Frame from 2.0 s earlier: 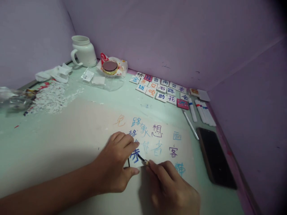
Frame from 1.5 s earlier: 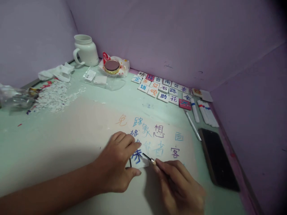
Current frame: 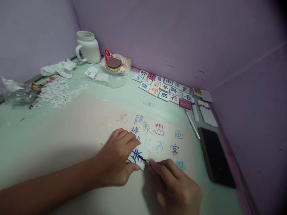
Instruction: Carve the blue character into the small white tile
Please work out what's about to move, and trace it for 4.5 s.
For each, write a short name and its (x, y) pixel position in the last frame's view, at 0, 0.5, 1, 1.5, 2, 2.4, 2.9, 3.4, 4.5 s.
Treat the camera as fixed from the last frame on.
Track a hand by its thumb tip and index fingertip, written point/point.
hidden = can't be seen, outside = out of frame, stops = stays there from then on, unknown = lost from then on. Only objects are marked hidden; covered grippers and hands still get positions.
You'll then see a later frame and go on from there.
small white tile with blue character: (138, 157) (138, 158) (139, 157) (139, 157) (138, 158) (138, 158) (140, 158) (137, 157) (138, 163)
dark-handled carving tool: (149, 163) (149, 158) (148, 155) (156, 162) (151, 160) (150, 159) (147, 155) (163, 162) (156, 168)
left hand: (137, 161)/(141, 148) (137, 163)/(140, 149) (132, 161)/(141, 151) (137, 165)/(141, 150) (137, 164)/(142, 148) (138, 164)/(142, 149) (135, 163)/(141, 153) (137, 163)/(139, 148) (138, 169)/(142, 148)
right hand: (158, 167)/(149, 163) (158, 160)/(148, 161) (158, 152)/(153, 163) (164, 161)/(157, 164) (162, 161)/(151, 160) (159, 156)/(150, 158) (154, 153)/(154, 164) (172, 164)/(164, 162) (162, 173)/(155, 169)

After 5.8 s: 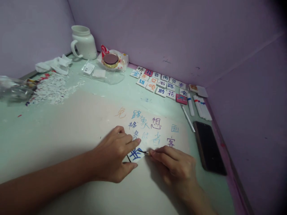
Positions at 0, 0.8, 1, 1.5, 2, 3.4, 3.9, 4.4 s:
small white tile with blue character: (135, 154) (136, 154) (136, 154) (137, 155) (138, 152) (134, 146) (132, 146) (129, 153)
dark-handled carving tool: (150, 154) (150, 153) (150, 152) (150, 153) (162, 148) (168, 148) (168, 147) (168, 150)
left hand: (135, 160)/(141, 143) (134, 159)/(143, 143) (134, 160)/(143, 144) (134, 160)/(143, 145) (132, 160)/(142, 143) (129, 147)/(138, 128) (124, 149)/(124, 129) (102, 160)/(106, 139)
right hand: (157, 155)/(150, 155) (157, 155)/(149, 152) (154, 152)/(148, 151) (148, 151)/(146, 153) (163, 151)/(160, 149) (168, 150)/(166, 149) (169, 149)/(167, 148) (171, 150)/(166, 149)

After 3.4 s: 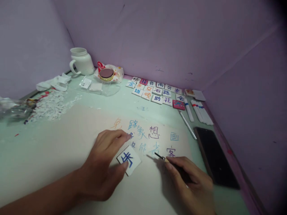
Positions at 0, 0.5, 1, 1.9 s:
small white tile with blue character: (129, 161) (126, 161) (122, 170) (122, 153)
dark-handled carving tool: (167, 161) (167, 160) (166, 163) (167, 154)
left hand: (123, 163)/(131, 141) (117, 166)/(116, 144) (92, 181)/(97, 156) (115, 154)/(125, 141)
right hand: (167, 163)/(165, 161) (168, 162)/(166, 160) (169, 163)/(165, 162) (169, 157)/(166, 155)

